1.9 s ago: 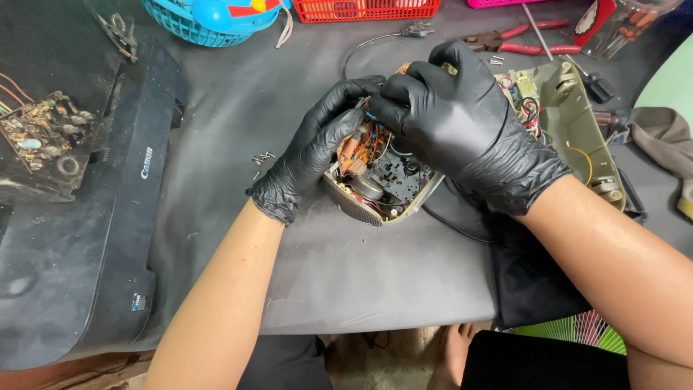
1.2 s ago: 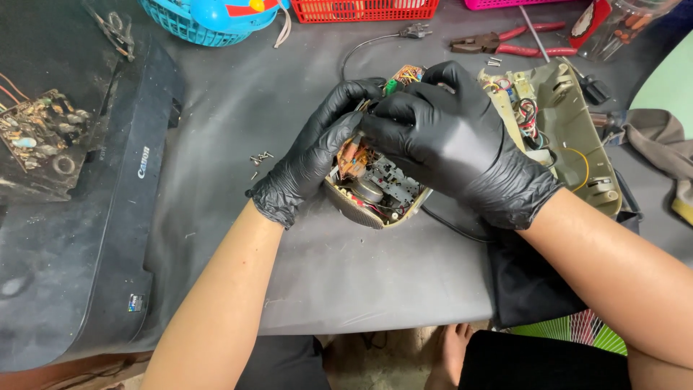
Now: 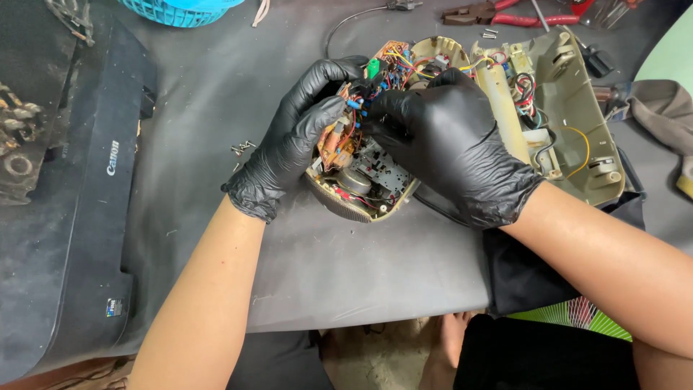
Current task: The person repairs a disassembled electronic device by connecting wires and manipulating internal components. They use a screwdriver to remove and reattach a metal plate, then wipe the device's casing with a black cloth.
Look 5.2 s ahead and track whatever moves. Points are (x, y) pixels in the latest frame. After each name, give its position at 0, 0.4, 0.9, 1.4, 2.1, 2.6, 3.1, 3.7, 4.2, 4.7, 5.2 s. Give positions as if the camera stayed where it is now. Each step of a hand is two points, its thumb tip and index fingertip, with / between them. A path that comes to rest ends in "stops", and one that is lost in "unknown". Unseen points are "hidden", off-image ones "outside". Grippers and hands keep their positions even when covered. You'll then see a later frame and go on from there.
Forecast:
radio front half with control panel and circuit board: (377, 135) (378, 134) (378, 129) (382, 129) (384, 127) (382, 122) (383, 125) (384, 126) (388, 125) (393, 104) (386, 118)
left hand: (341, 100)/(366, 77) (341, 103)/(364, 78) (338, 98)/(353, 78) (330, 103)/(342, 77) (343, 110)/(348, 67) (345, 106)/(351, 65) (344, 109)/(351, 69) (352, 110)/(350, 63) (340, 93)/(358, 57) (361, 112)/(358, 46) (355, 111)/(357, 53)
right hand: (367, 121)/(370, 115) (384, 108)/(378, 122) (374, 132)/(357, 117) (417, 148)/(397, 141) (380, 193)/(343, 171) (351, 197)/(321, 174) (400, 173)/(345, 178) (439, 199)/(392, 176) (445, 197)/(412, 191) (423, 184)/(403, 159) (444, 196)/(412, 181)

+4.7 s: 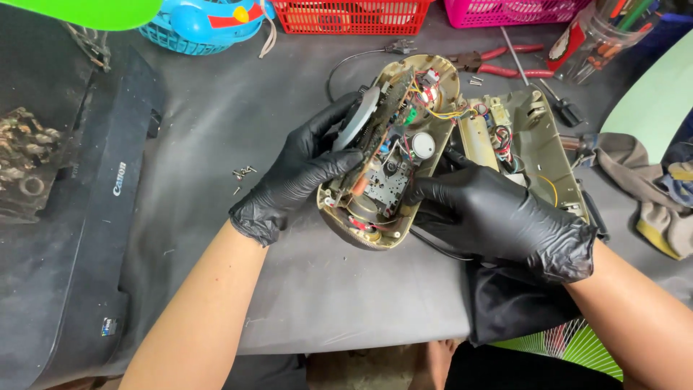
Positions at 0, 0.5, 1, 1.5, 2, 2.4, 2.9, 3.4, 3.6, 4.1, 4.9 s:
radio front half with control panel and circuit board: (390, 149) (384, 163) (391, 164) (387, 169) (390, 174) (400, 178) (371, 169) (383, 162) (383, 165) (359, 173) (372, 179)
left hand: (361, 156)/(360, 96) (356, 158)/(360, 105) (357, 163)/(368, 107) (380, 190)/(370, 112) (323, 134)/(354, 102) (320, 130)/(351, 100) (366, 192)/(364, 96) (366, 214)/(364, 95) (367, 208)/(352, 84) (301, 117)/(304, 71) (340, 120)/(337, 114)
right hand: (414, 222)/(396, 199) (432, 236)/(404, 219) (466, 174)/(441, 152) (441, 149)/(428, 112) (426, 191)/(409, 148) (440, 192)/(420, 143) (385, 155)/(380, 97) (428, 118)/(428, 75) (449, 204)/(449, 195) (376, 275)/(389, 268) (395, 280)/(425, 254)

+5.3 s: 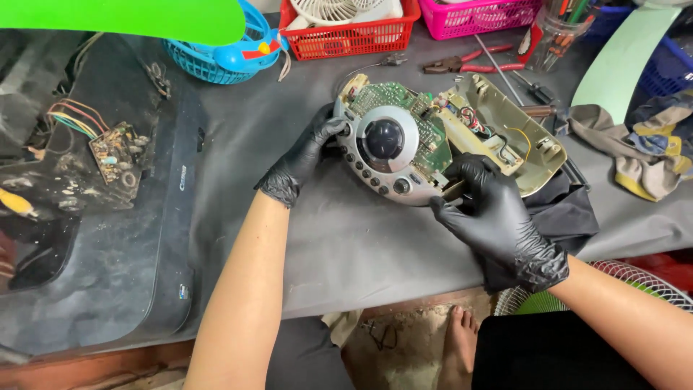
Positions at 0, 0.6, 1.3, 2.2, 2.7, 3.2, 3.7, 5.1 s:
radio front half with control panel and circuit board: (392, 141) (402, 138) (408, 134) (408, 134) (403, 137) (408, 137) stops
left hand: (357, 112)/(357, 96) (363, 146)/(357, 92) (379, 159)/(359, 78) (392, 163)/(358, 77) (391, 171)/(348, 71) (387, 152)/(358, 68) (356, 133)/(349, 85) (370, 150)/(353, 91)
right hand: (434, 207)/(446, 186) (448, 201)/(464, 191) (450, 197)/(464, 191) (450, 199)/(465, 191) (445, 203)/(456, 191) (449, 205)/(463, 198) stops

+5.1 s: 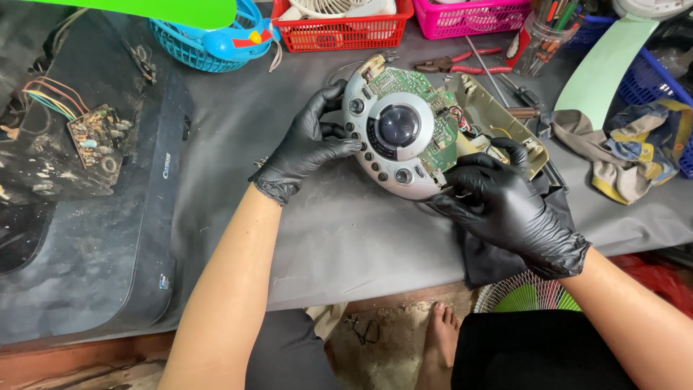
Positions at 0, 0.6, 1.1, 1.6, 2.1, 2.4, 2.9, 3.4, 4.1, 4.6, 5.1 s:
radio front half with control panel and circuit board: (401, 129) (403, 127) (402, 128) (400, 128) (400, 128) (399, 127) (399, 127) (384, 132) (373, 135) (372, 139) (371, 142)
left hand: (358, 144)/(343, 84) (349, 123)/(343, 84) (357, 138)/(343, 86) (364, 153)/(348, 84) (364, 151)/(349, 82) (366, 160)/(345, 83) (365, 153)/(347, 84) (343, 116)/(341, 86) (348, 133)/(348, 85) stops
right hand: (435, 202)/(445, 191) (441, 201)/(446, 188) (437, 201)/(443, 188) (427, 203)/(442, 191) (430, 201)/(442, 189) (428, 201)/(442, 188) (425, 201)/(441, 186) (407, 206)/(423, 197) (385, 234)/(364, 208) (394, 183)/(380, 174) (387, 168)/(387, 171)

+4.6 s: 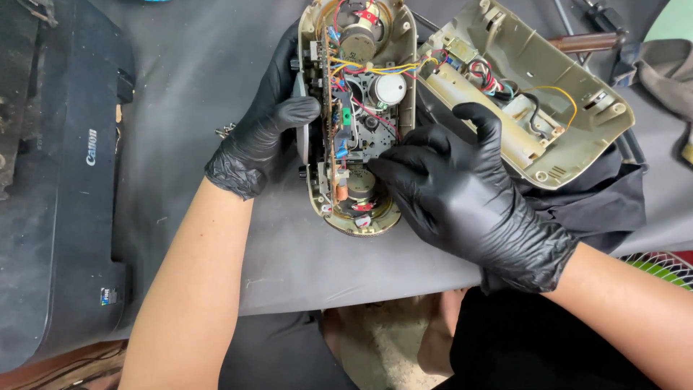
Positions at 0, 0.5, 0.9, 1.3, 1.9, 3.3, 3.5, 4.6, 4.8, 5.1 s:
radio front half with control panel and circuit board: (357, 114) (358, 116) (359, 117) (358, 116) (360, 112) (361, 112) (358, 113) (332, 121) (333, 120) (338, 133)
left hand: (319, 105)/(327, 17) (323, 107)/(330, 16) (324, 109)/(326, 12) (322, 116)/(324, 11) (327, 116)/(328, 11) (328, 117)/(326, 11) (324, 118)/(327, 10) (246, 62)/(234, 43) (95, 31)/(159, 36) (314, 105)/(301, 63)
right hand: (391, 180)/(370, 167) (384, 151)/(384, 156) (388, 138)/(377, 128) (406, 130)/(387, 101) (418, 138)/(395, 99) (421, 130)/(400, 93) (425, 133)/(397, 92) (370, 212)/(386, 196) (371, 206)/(388, 196) (377, 199)/(374, 167)

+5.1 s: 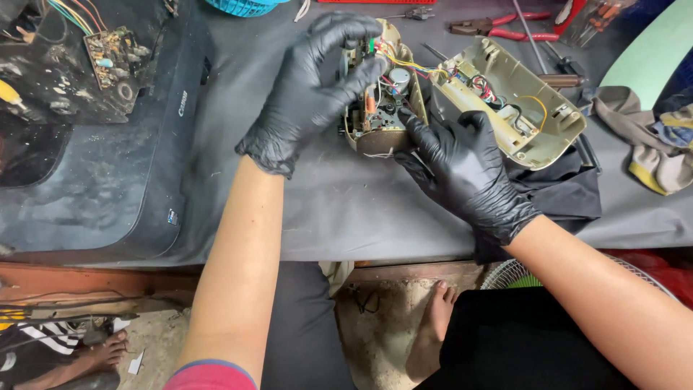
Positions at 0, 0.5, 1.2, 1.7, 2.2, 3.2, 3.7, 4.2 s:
radio front half with control panel and circuit board: (384, 92) (385, 91) (385, 84) (377, 77) (367, 77) stops
beige radio rear casing: (507, 102) (507, 102) (495, 102) (469, 115) (441, 119) (450, 118) (442, 109) (438, 110)
telescopic metal antenna: hidden hidden hidden hidden hidden hidden (484, 163) (501, 161)
left hand: (378, 62)/(377, 32) (405, 157)/(352, 98) (396, 144)/(374, 121) (381, 132)/(357, 107) (355, 133)/(347, 112) (436, 191)/(436, 161) (437, 168)/(432, 162) (430, 152)/(423, 147)
right hand: (402, 149)/(405, 120) (555, 95)/(581, 27) (554, 104)/(555, 77) (500, 135)/(511, 99) (468, 149)/(483, 104) (499, 170)/(488, 163) (491, 179)/(481, 154) (541, 172)/(528, 175)

